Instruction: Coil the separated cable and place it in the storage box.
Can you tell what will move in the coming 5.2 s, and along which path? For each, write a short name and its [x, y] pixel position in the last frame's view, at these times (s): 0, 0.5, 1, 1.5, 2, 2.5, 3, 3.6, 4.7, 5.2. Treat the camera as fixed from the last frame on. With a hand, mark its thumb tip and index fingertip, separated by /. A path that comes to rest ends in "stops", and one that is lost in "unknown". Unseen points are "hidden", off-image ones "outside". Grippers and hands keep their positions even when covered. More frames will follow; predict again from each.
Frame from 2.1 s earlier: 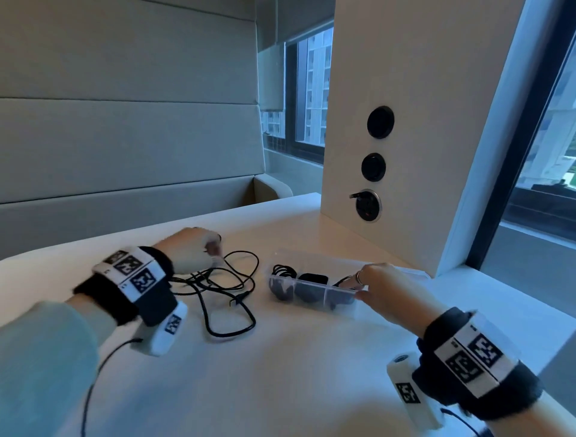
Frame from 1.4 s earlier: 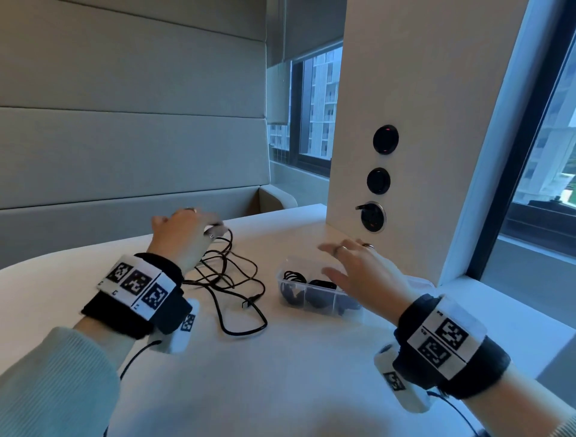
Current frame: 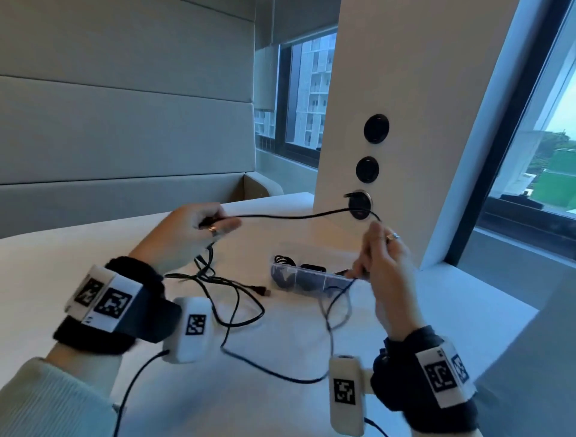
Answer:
thin black cable: [301, 216] [299, 319] [324, 255] [300, 293] [322, 282] [334, 260] [331, 271] [310, 237] [291, 235] [316, 233]
left hand: [249, 215]/[226, 232] [312, 242]/[306, 247] [308, 256]/[305, 267] [211, 214]/[219, 229] [346, 253]/[372, 257] [307, 214]/[336, 204] [312, 256]/[306, 277] [320, 240]/[329, 204] [302, 223]/[317, 207] [323, 240]/[346, 219]
right hand: [374, 222]/[363, 247] [291, 280]/[288, 251] [331, 266]/[334, 289] [370, 316]/[385, 248] [316, 296]/[328, 250] [323, 274]/[319, 297] [367, 264]/[357, 273] [310, 303]/[302, 306] [303, 319]/[294, 316] [311, 295]/[301, 292]

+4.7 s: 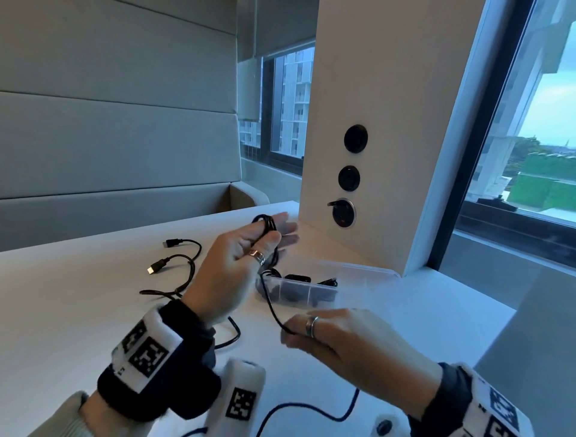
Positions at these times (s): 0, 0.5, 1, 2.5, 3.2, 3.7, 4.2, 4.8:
thin black cable: [270, 248] [294, 246] [312, 265] [250, 239] [292, 270] [288, 243] [295, 275] [294, 280]
left hand: [281, 235]/[296, 219] [300, 253]/[322, 231] [308, 267]/[305, 306] [238, 206]/[251, 225] [305, 266]/[303, 287] [292, 246]/[312, 242] [314, 251]/[342, 270] [306, 254]/[337, 284]
right hand: [282, 335]/[275, 330] [291, 309]/[283, 306] [324, 256]/[331, 268] [338, 279]/[342, 234] [310, 284]/[301, 292] [295, 323]/[283, 329] [325, 285]/[314, 289] [323, 270]/[317, 278]

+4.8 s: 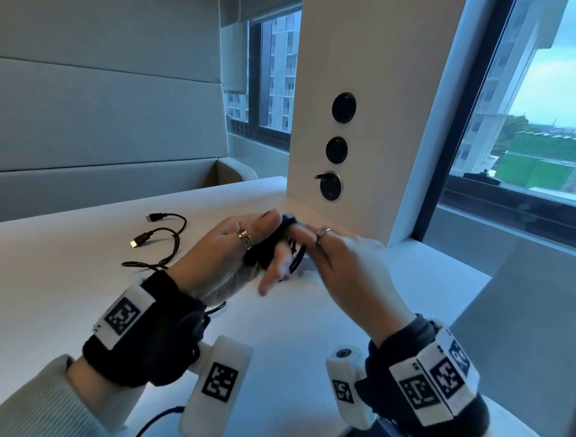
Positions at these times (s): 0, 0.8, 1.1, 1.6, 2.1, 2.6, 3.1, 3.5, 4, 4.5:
thin black cable: [275, 243] [287, 244] [264, 223] [278, 236] [284, 241] [284, 241] [299, 253] [279, 239] [274, 243] [266, 241]
left hand: [284, 214]/[316, 245] [288, 213]/[315, 247] [261, 194]/[282, 210] [287, 220]/[285, 247] [300, 239]/[307, 247] [283, 232]/[287, 239] [296, 253]/[297, 246] [282, 232]/[281, 230] [264, 238]/[272, 235] [268, 244]/[282, 232]
right hand: [304, 234]/[299, 244] [299, 251]/[297, 261] [270, 284]/[270, 286] [298, 250]/[310, 260] [300, 248]/[308, 260] [298, 229]/[293, 213] [294, 256]/[292, 234] [289, 246]/[286, 224] [272, 268]/[285, 244] [284, 241]/[286, 235]

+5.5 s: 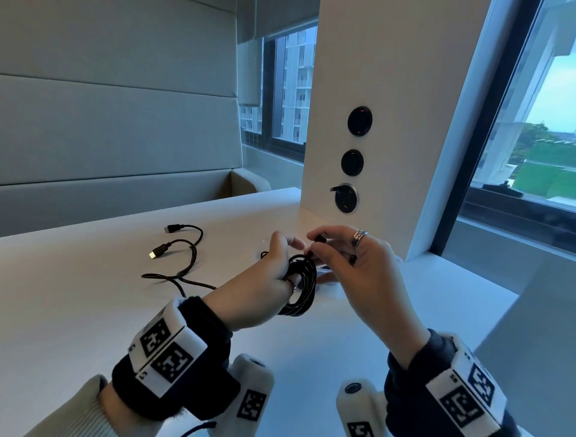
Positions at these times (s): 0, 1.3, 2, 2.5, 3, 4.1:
thin black cable: [301, 283] [314, 284] [309, 281] [303, 272] [303, 276] [308, 285]
left hand: [296, 268]/[306, 248] [314, 259]/[316, 264] [320, 279]/[308, 254] [306, 266]/[300, 242] [303, 255]/[316, 250] [308, 255]/[320, 270]
right hand: [315, 244]/[307, 237] [338, 236]/[333, 232] [306, 267]/[307, 261] [320, 257]/[316, 255] [309, 265]/[311, 264] [311, 271]/[318, 252]

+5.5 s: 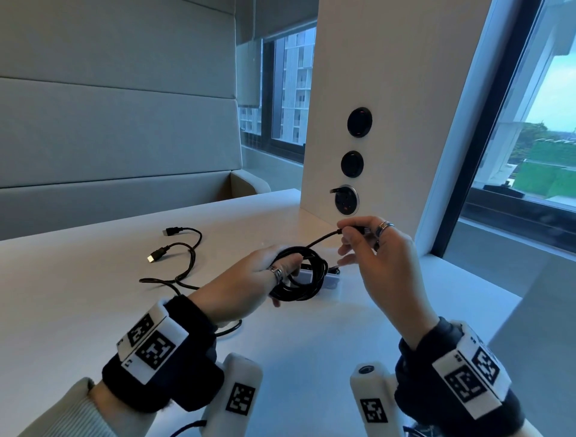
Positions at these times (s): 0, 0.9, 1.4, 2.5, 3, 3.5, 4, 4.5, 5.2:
thin black cable: [301, 273] [291, 271] [297, 273] [341, 282] [346, 259] [366, 242] [363, 269] [357, 289] [355, 288]
left hand: [303, 251]/[309, 271] [293, 253]/[296, 265] [292, 229]/[310, 257] [369, 313]/[388, 266] [370, 277]/[357, 282] [371, 263]/[370, 258] [354, 271]/[356, 273] [342, 277]/[357, 282] [324, 244]/[328, 243]
right hand: [347, 228]/[338, 226] [298, 255]/[305, 239] [305, 265]/[302, 257] [340, 271]/[330, 259] [348, 263]/[337, 250] [366, 228]/[364, 230] [353, 256]/[353, 258] [356, 271]/[351, 270] [357, 253]/[352, 252]

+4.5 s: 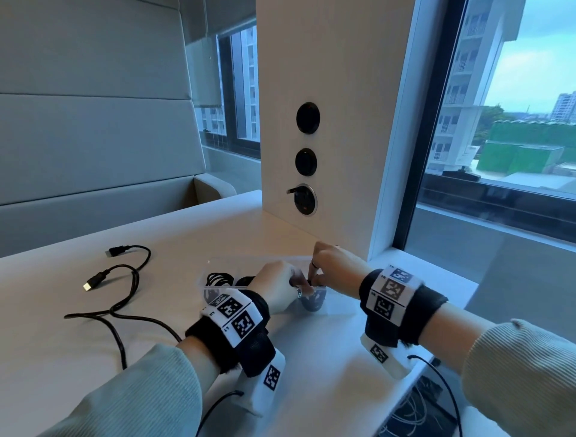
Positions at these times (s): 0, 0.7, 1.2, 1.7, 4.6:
thick black HDMI cable: [115, 308] [115, 308] [115, 308] [129, 301] [178, 244]
left hand: [294, 287]/[311, 290] [270, 254]/[274, 254] [103, 279]/[108, 247] [120, 260]/[118, 269] [149, 210]/[188, 190]
right hand: [313, 276]/[308, 276] [309, 260]/[306, 258] [179, 342]/[174, 320] [175, 321]/[186, 318] [200, 258]/[199, 276]

